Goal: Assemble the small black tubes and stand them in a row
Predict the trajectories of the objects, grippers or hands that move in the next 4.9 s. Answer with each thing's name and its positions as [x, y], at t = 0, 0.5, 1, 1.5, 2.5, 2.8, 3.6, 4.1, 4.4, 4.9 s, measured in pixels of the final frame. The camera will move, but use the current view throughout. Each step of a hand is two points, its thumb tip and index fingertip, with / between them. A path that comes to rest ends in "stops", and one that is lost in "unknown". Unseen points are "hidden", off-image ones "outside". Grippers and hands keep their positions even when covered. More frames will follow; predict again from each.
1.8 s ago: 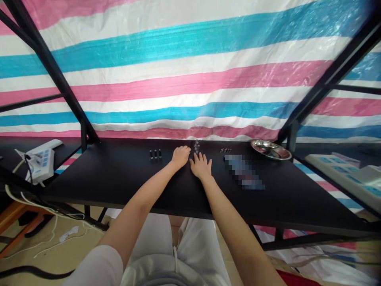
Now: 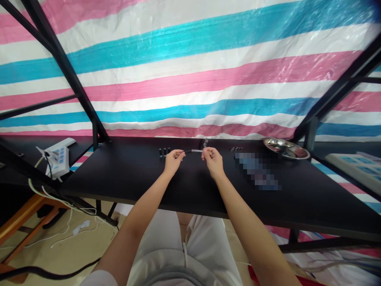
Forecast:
black applicator cap: [181, 154] [183, 154] [188, 156] [191, 150] [174, 151] stops
small clear tube: [197, 151] [197, 151] [196, 156] [194, 155] [174, 155] stops
left hand: [185, 153]/[184, 152] [185, 151]/[185, 153] [190, 157]/[189, 156] [190, 149]/[190, 148] [173, 150]/[174, 148] [173, 150]/[174, 148] [199, 153]/[202, 139] [199, 148]/[200, 148] [198, 150]/[196, 146] [197, 154]/[196, 152]
right hand: [204, 150]/[204, 151] [203, 150]/[204, 151] [197, 154]/[197, 154] [197, 154]/[196, 153] [197, 154]/[196, 155] [196, 155]/[196, 156] [203, 160]/[204, 153] [204, 160]/[203, 153] [204, 160]/[204, 153] [201, 156]/[204, 151]

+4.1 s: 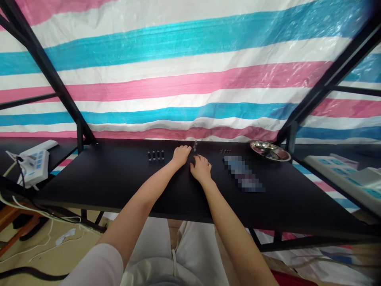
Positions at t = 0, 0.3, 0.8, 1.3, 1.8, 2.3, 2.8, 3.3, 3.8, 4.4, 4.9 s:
black applicator cap: hidden hidden [183, 159] [175, 162] [174, 160] [172, 158] [172, 158] [171, 158] [175, 159] [181, 163] [185, 158]
small clear tube: hidden hidden hidden hidden [189, 154] [187, 154] [187, 154] [186, 154] [189, 156] [186, 162] [188, 159]
left hand: [188, 152]/[189, 152] [187, 154]/[185, 150] [185, 158]/[185, 155] [180, 163]/[179, 161] [179, 161]/[176, 160] [176, 157]/[175, 158] [175, 156]/[174, 157] [175, 156]/[173, 157] [179, 157]/[176, 158] [184, 165]/[185, 163] [189, 161]/[191, 163]
right hand: [192, 164]/[192, 157] [193, 164]/[193, 157] [190, 160]/[193, 154] [188, 155]/[192, 150] [189, 162]/[187, 161] [194, 153]/[194, 155] [193, 152]/[194, 155] [192, 153]/[193, 155] [193, 154]/[194, 156] [186, 159]/[185, 160] [192, 157]/[189, 158]

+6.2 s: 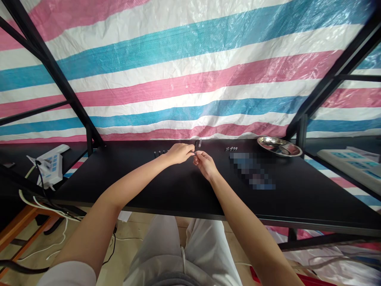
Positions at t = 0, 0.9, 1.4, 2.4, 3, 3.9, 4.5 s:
black applicator cap: [193, 153] [174, 152] [174, 152] hidden [173, 152] stops
small clear tube: [196, 156] [173, 157] [173, 156] hidden [173, 155] stops
black applicator cap: [196, 144] [196, 144] [196, 144] [196, 144] [196, 144] [191, 153] [181, 158]
left hand: [193, 153]/[192, 154] [173, 152]/[176, 154] [173, 153]/[175, 153] [189, 152]/[192, 149] [195, 153]/[195, 140] [190, 154]/[194, 153] [184, 159]/[185, 158]
right hand: [196, 152]/[196, 154] [192, 159]/[191, 160] [192, 159]/[190, 160] [192, 159]/[191, 160] [200, 161]/[199, 158] [196, 156]/[199, 149] [194, 152]/[195, 146]

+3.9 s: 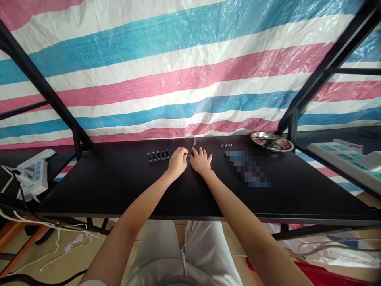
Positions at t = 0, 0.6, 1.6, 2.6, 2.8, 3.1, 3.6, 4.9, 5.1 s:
black applicator cap: [186, 154] [175, 160] [175, 157] [175, 161] [178, 157] [175, 152] stops
small clear tube: [195, 141] [195, 141] [187, 153] [178, 164] [178, 162] [175, 157] stops
left hand: [184, 155]/[188, 154] [178, 161]/[179, 159] [178, 158]/[177, 157] [178, 158]/[176, 157] [173, 155]/[173, 155] [163, 151]/[165, 154] [165, 152]/[167, 156] [181, 168]/[183, 163] [181, 168]/[183, 164]
right hand: [191, 156]/[194, 148] [189, 152]/[190, 145] [193, 150]/[192, 151] [176, 164]/[176, 164] [177, 162]/[178, 164] [174, 157]/[175, 160] [172, 158]/[173, 157] unknown

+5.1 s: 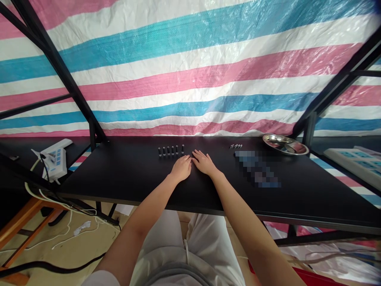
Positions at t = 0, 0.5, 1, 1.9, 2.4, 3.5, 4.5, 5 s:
black applicator cap: [183, 147] [183, 147] [183, 147] [191, 150] [190, 156] [187, 156] [189, 156] hidden
small clear tube: [183, 152] [183, 152] [186, 153] [192, 155] [193, 155] [194, 149] [193, 156] hidden
left hand: [190, 163]/[193, 159] [190, 163]/[192, 159] [188, 160]/[191, 150] [185, 154]/[187, 153] [190, 159]/[191, 153] [190, 156]/[190, 154] [189, 158]/[191, 155] [193, 162]/[194, 165]
right hand: [193, 159]/[191, 153] [193, 159]/[191, 153] [194, 159]/[191, 153] [194, 158]/[191, 151] [197, 156]/[189, 152] [201, 146]/[198, 148] [191, 159]/[192, 161] [199, 143]/[201, 145]

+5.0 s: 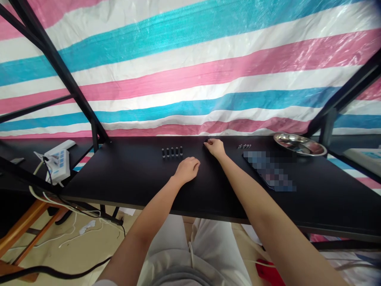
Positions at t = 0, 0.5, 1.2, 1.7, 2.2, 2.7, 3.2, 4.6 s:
black applicator cap: [181, 149] [181, 149] [181, 149] [181, 149] [182, 153] [182, 154] [188, 153] [190, 155]
small clear tube: [182, 153] [182, 153] [182, 153] [182, 153] [184, 156] [193, 154] [203, 152] [199, 154]
left hand: [198, 165]/[200, 167] [199, 165]/[201, 168] [199, 165]/[200, 168] [192, 162]/[195, 162] [179, 149]/[183, 156] [190, 151]/[183, 146] [191, 155]/[192, 151] [187, 149]/[188, 162]
right hand: [205, 143]/[206, 146] [204, 144]/[206, 146] [207, 146]/[207, 147] [208, 149]/[212, 146] [183, 157]/[183, 154] [192, 152]/[191, 151] [206, 145]/[203, 156] [200, 148]/[203, 161]

